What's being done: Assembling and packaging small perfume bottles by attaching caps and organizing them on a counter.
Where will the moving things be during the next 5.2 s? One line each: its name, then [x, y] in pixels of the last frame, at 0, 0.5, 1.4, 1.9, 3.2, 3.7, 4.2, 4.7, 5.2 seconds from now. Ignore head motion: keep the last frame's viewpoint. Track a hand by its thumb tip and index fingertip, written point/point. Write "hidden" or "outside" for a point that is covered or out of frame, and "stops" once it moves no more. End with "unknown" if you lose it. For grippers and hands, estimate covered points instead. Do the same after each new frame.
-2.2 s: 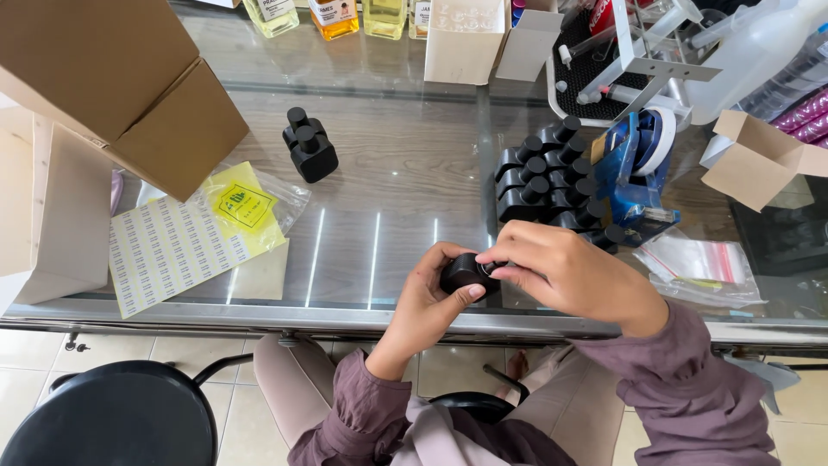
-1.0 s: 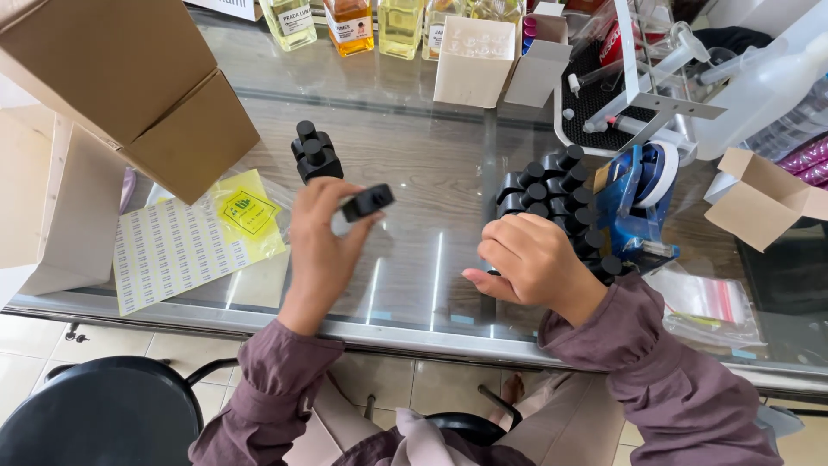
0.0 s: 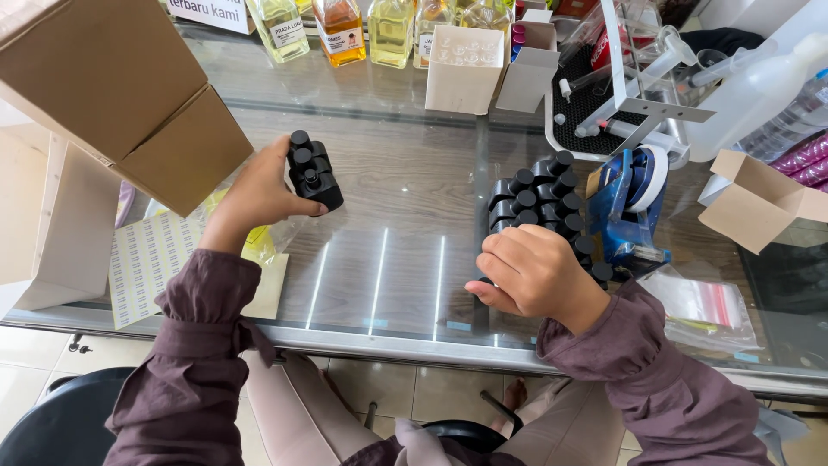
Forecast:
black perfume bottle: [321, 193] [371, 165] stops
black perfume bottle: [312, 168] [369, 142] stops
black perfume bottle: [305, 150] [369, 124] stops
round black cap: [483, 283] [483, 283] [370, 133] [358, 139] [369, 142] stops
black perfume bottle: [503, 232] [503, 232] [503, 232] [503, 232] [503, 232] [499, 243] [448, 247] [437, 265] [414, 205]
round black cap: [523, 219] [523, 219] [523, 219] [523, 219] [523, 219] [515, 235] [476, 225] [465, 275] [452, 260]
left hand: [326, 215]/[304, 157] [363, 180]/[363, 120] [366, 175]/[357, 148] [360, 172]/[359, 149] [382, 143]/[361, 106] [491, 271]/[478, 220] [459, 239]/[476, 231] [442, 307]/[465, 288] [417, 182]/[438, 187]
right hand: [472, 288]/[488, 268] [495, 269]/[505, 246] [367, 133]/[361, 113] [362, 142]/[359, 126] [513, 231]/[523, 205] [500, 240]/[518, 226] [458, 220]/[472, 221] [458, 281]/[466, 265] [445, 265]/[448, 247]

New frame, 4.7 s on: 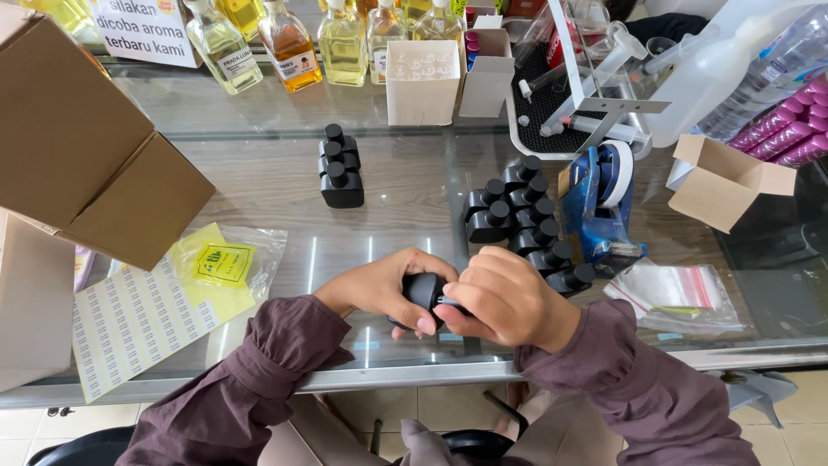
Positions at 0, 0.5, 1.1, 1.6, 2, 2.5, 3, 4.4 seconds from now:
black perfume bottle: [422, 293] [391, 232] [412, 222] [445, 278] [442, 306] [429, 270] [404, 252] [396, 240]
round black cap: [452, 302] [437, 285] [443, 275] stops
black spray pump with tube: hidden [401, 195] [428, 206] [440, 221] [451, 235] [468, 255] [496, 238] [499, 244]
left hand: [432, 336]/[453, 311] [391, 209]/[413, 210] [436, 239]/[429, 202] [461, 287]/[467, 261] [462, 329]/[470, 314] [450, 285]/[457, 265] [417, 254]/[433, 249] [406, 239]/[421, 232]
right hand: [445, 309]/[451, 291] [430, 291]/[431, 273] [434, 281]/[453, 270] [465, 256]/[494, 283] [466, 281]/[492, 307] [459, 260]/[458, 237] [496, 239]/[496, 224] [506, 225]/[493, 230]

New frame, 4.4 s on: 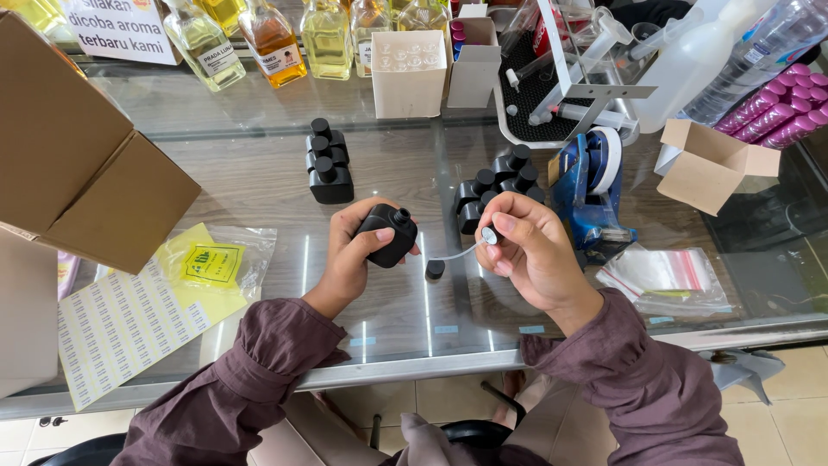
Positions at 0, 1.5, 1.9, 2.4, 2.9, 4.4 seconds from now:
black perfume bottle: [387, 236] [435, 255] [434, 249] [425, 258] [443, 273] [421, 245]
round black cap: [435, 269] [435, 269] [435, 269] hidden hidden [453, 238]
black spray pump with tube: [490, 236] hidden [458, 243] [454, 257] hidden hidden
left hand: [397, 235]/[412, 226] [441, 257]/[452, 225] [445, 256]/[450, 231] [445, 276]/[443, 233] [447, 275]/[453, 249] [438, 257]/[440, 225]
right hand: [496, 216]/[484, 222] [455, 228]/[489, 266] [451, 254]/[452, 215] [445, 263]/[457, 252] [459, 250]/[474, 274] [445, 240]/[450, 218]

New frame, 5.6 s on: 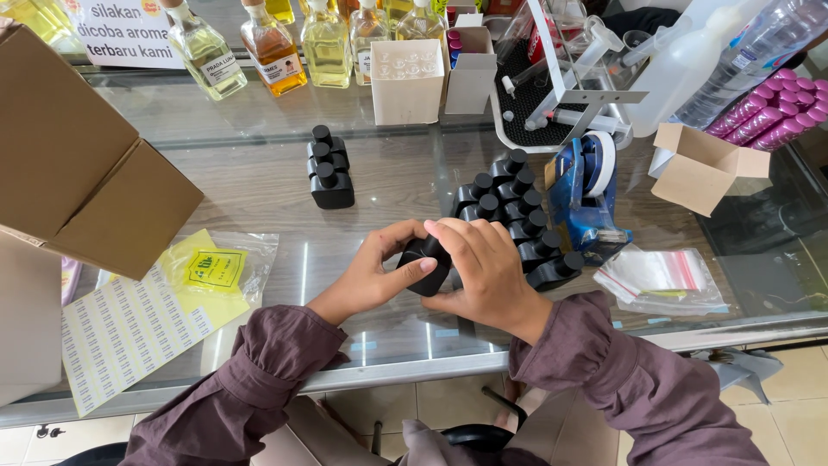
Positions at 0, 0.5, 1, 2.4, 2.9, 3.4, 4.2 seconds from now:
black perfume bottle: [423, 267] [424, 270] [409, 233] [292, 159] stops
round black cap: [435, 243] [433, 247] [415, 209] [281, 140] [284, 136] stops
left hand: [434, 259]/[437, 247] [440, 261]/[440, 250] [419, 232]/[416, 207] [292, 157]/[283, 138] [293, 156]/[279, 127] [282, 150]/[248, 98] [403, 223]/[399, 199]
right hand: [410, 276]/[428, 224] [410, 279]/[429, 229] [413, 266]/[432, 205] [425, 276]/[426, 229] [423, 275]/[423, 229] [424, 276]/[423, 229] [479, 217]/[488, 205]

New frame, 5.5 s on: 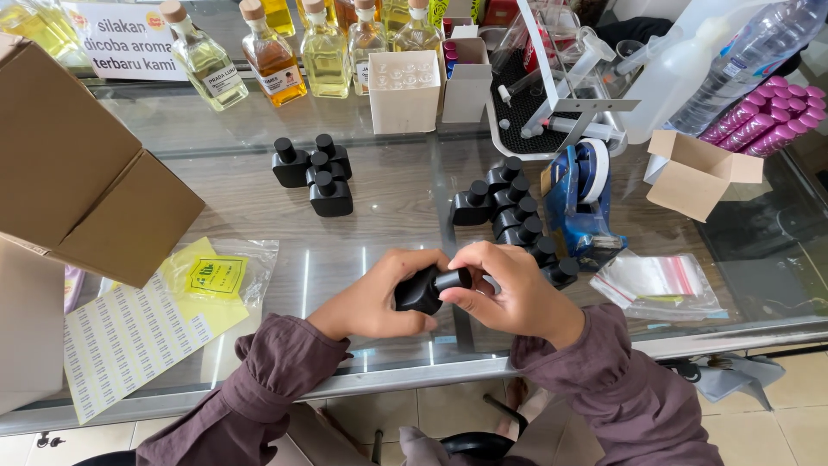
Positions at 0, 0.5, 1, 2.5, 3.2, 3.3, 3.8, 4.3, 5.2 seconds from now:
black perfume bottle: [419, 291] [384, 246] [399, 232] [428, 285] [408, 291] [404, 284] [395, 270] [384, 236] [404, 230]
round black cap: [454, 280] [446, 269] [428, 284] stops
black spray pump with tube: hidden [398, 215] [408, 207] hidden [447, 283] [441, 277] [491, 258] [491, 222] [502, 223]
left hand: [439, 322]/[447, 291] [384, 230]/[405, 227] [418, 244]/[404, 200] [453, 317]/[452, 267] [420, 274]/[443, 288] [408, 260]/[436, 282] [397, 247]/[430, 260] [376, 217]/[404, 213] [426, 242]/[407, 214]
right hand: [445, 287]/[454, 268] [436, 270]/[446, 260] [424, 300]/[434, 263] [448, 257]/[472, 294] [440, 291]/[437, 277] [441, 286]/[434, 269] [487, 262]/[484, 248] [502, 220]/[492, 213] [499, 224]/[504, 215]

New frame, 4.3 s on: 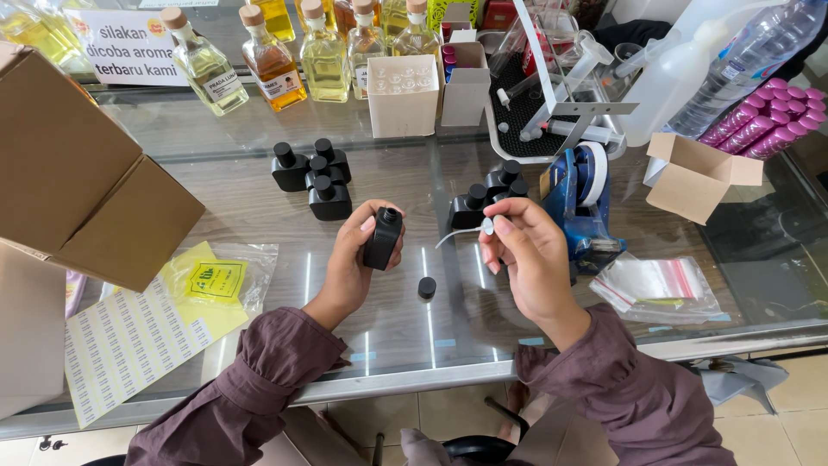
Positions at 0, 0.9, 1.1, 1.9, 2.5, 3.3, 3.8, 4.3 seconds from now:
black perfume bottle: [382, 239] [402, 233] [404, 235] [414, 247] [423, 257] [432, 267] [438, 276] [232, 159]
black spray pump with tube: [488, 225] [500, 226] [488, 230] [448, 245] [447, 258] [454, 267] [342, 201] [223, 130]
left hand: [373, 220]/[401, 217] [424, 245]/[404, 217] [428, 248]/[409, 219] [437, 260]/[426, 232] [439, 263]/[442, 246] [442, 272]/[443, 249] [449, 280]/[448, 258] [256, 155]/[219, 142]
right hand: [499, 223]/[489, 216] [496, 227]/[501, 218] [481, 234]/[487, 221] [449, 247]/[438, 243] [455, 243]/[464, 274] [444, 275]/[469, 274] [451, 258]/[473, 284] [662, 200]/[638, 214]

